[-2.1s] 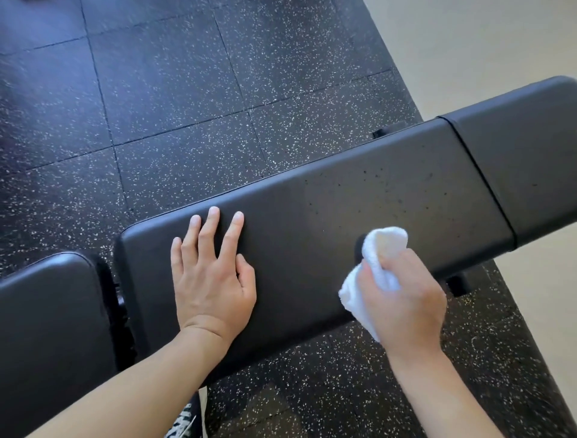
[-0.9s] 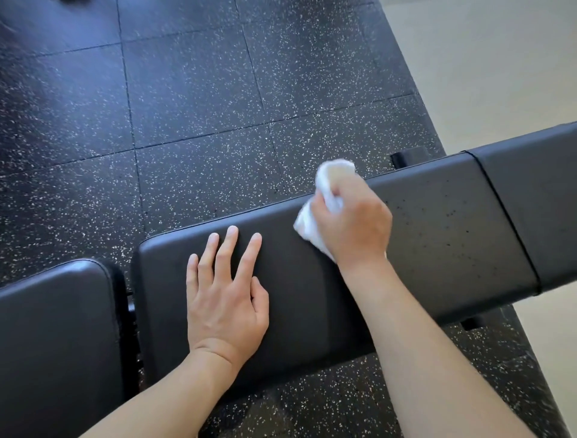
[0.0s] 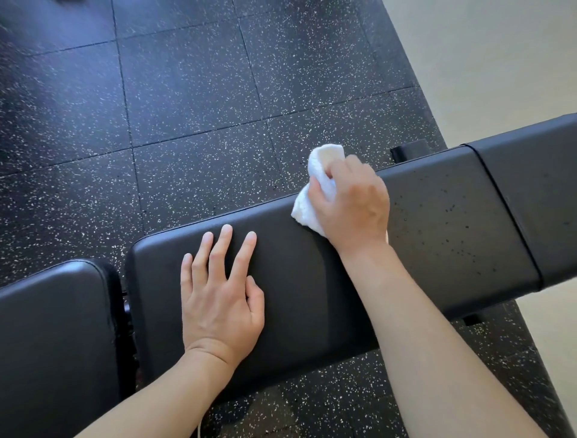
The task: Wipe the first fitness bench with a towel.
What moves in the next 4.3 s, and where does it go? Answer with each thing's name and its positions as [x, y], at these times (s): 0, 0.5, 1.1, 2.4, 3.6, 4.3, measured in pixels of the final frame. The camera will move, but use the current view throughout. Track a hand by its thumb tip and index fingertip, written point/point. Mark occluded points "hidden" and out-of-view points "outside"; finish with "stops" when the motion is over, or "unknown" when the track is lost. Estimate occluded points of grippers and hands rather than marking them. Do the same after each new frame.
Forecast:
small white towel: [318, 188] [321, 208] [332, 243] [351, 178] [364, 295] [367, 303]
left hand: [245, 278]/[244, 235] [245, 278]/[244, 235] [245, 278]/[245, 236] [246, 277]/[244, 235] [247, 296]/[252, 250] [342, 247]/[356, 213]
right hand: [321, 179]/[334, 183] [316, 198]/[335, 202] [325, 232]/[351, 243] [348, 167]/[362, 175] [364, 285]/[375, 287] [373, 288]/[380, 289]

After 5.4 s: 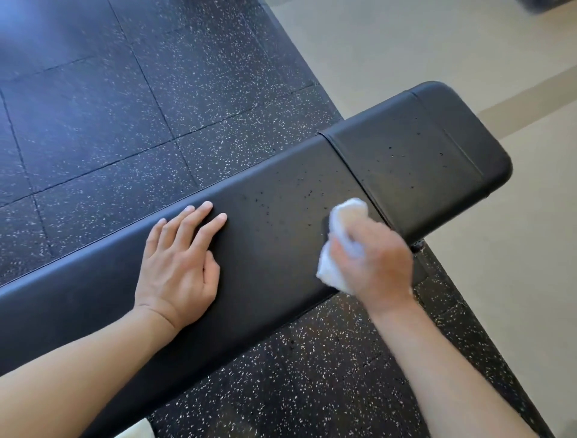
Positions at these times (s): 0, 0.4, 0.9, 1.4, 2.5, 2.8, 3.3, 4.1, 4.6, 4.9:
small white towel: [341, 244] [262, 247] [239, 211] [240, 200] [246, 217] [226, 178] [216, 168] [322, 266] [273, 203] [346, 228]
left hand: [207, 255]/[218, 218] [206, 257]/[216, 221] [207, 258]/[216, 225] [207, 258]/[217, 222] [207, 256]/[211, 221] [206, 255]/[212, 220] [208, 255]/[214, 222] [248, 224]/[242, 196] stops
right hand: [350, 235]/[351, 233] [259, 235]/[269, 241] [240, 200]/[251, 202] [236, 193]/[246, 195] [249, 205]/[254, 213] [221, 165]/[234, 174] [207, 151]/[220, 156] [316, 254]/[333, 260] [267, 194]/[277, 197] [344, 217]/[357, 226]

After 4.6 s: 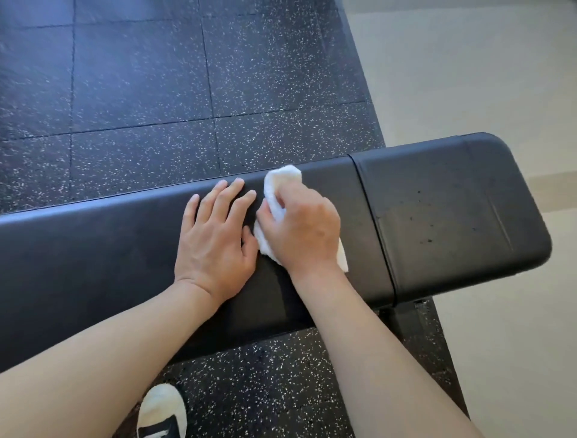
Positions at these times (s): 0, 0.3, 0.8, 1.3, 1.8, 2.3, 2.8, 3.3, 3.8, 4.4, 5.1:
small white towel: [278, 213] [345, 263] [300, 161] [314, 261] [298, 155] [296, 258] [317, 201] [304, 207] [157, 226] outside [265, 171]
left hand: [244, 229]/[246, 195] [246, 229]/[247, 194] [244, 229]/[247, 194] [245, 229]/[248, 194] [246, 229]/[247, 195] [244, 229]/[247, 194] [246, 229]/[248, 195] [246, 228]/[254, 195] [71, 303]/[89, 258] outside [197, 212]/[190, 187]
right hand: [274, 202]/[284, 209] [347, 250]/[357, 264] [297, 149]/[309, 155] [315, 249]/[328, 259] [297, 132]/[304, 138] [295, 244]/[309, 259] [312, 193]/[326, 201] [300, 196]/[316, 200] [152, 209]/[164, 211] outside/[9, 231] [260, 160]/[273, 162]

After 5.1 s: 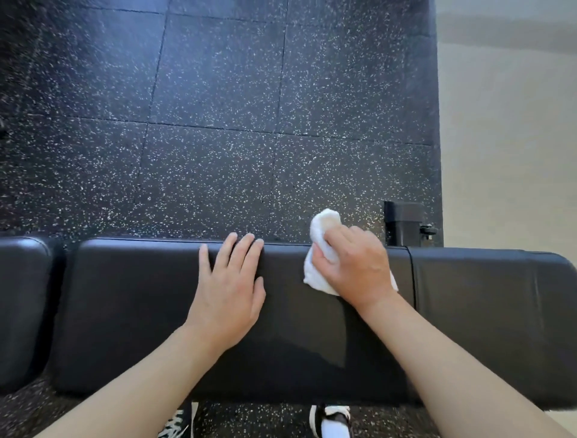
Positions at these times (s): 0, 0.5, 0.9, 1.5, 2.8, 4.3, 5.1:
small white towel: [325, 253] [370, 242] [349, 249] [353, 247] [309, 242] [137, 243] [344, 247]
left hand: [257, 277]/[253, 244] [303, 245]/[300, 245] [302, 245]/[300, 243] [302, 245]/[300, 243] [177, 253]/[174, 241] [106, 269]/[98, 241] [303, 260]/[296, 242]
right hand: [322, 240]/[334, 246] [370, 233]/[382, 242] [355, 239]/[361, 241] [354, 243]/[369, 242] [312, 229]/[327, 235] [135, 218]/[150, 232] [345, 222]/[357, 240]

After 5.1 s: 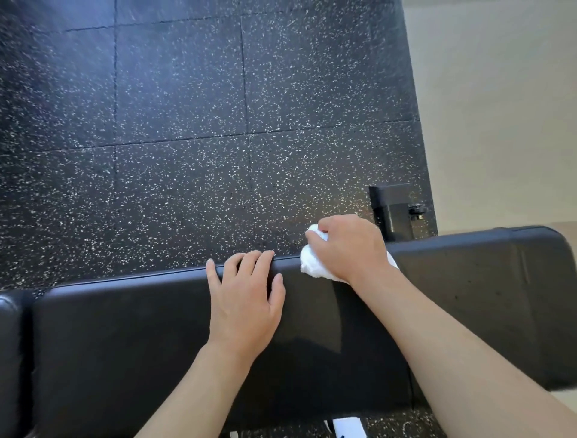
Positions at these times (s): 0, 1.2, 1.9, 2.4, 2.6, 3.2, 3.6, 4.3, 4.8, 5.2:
small white towel: [317, 254] [44, 317] [24, 328] [94, 336] [178, 292] [310, 379] [281, 401] [340, 426] [391, 417] [369, 412]
left hand: [274, 277]/[267, 256] [55, 412]/[47, 370] outside [17, 372]/[26, 336] [74, 364]/[84, 331] [224, 396]/[246, 365] [259, 366]/[289, 344] [319, 386]/[352, 366] stops
right hand: [315, 228]/[330, 245] [36, 320]/[44, 305] [14, 326]/[26, 326] [86, 327]/[93, 327] [172, 279]/[183, 283] [310, 374]/[311, 356] [279, 392]/[289, 396] [352, 426]/[346, 433] [411, 423]/[396, 428] [386, 411]/[380, 412]

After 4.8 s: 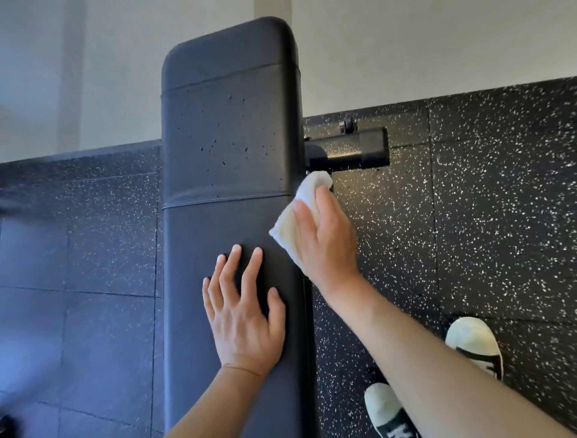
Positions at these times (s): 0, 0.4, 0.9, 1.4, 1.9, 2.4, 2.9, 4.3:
small white towel: [298, 219] [297, 240] [304, 291] [305, 309] [298, 248] [304, 313] [306, 390] outside
left hand: [269, 289]/[254, 253] [270, 291]/[254, 252] [269, 289]/[255, 251] [266, 288]/[254, 252] [266, 288]/[255, 251] [265, 288]/[253, 251] [268, 289]/[257, 253] outside/[244, 425]
right hand: [302, 201]/[312, 214] [289, 225]/[307, 227] [305, 271]/[312, 275] [307, 290]/[311, 297] [305, 229]/[305, 234] [308, 291]/[312, 303] [308, 370]/[316, 384] outside

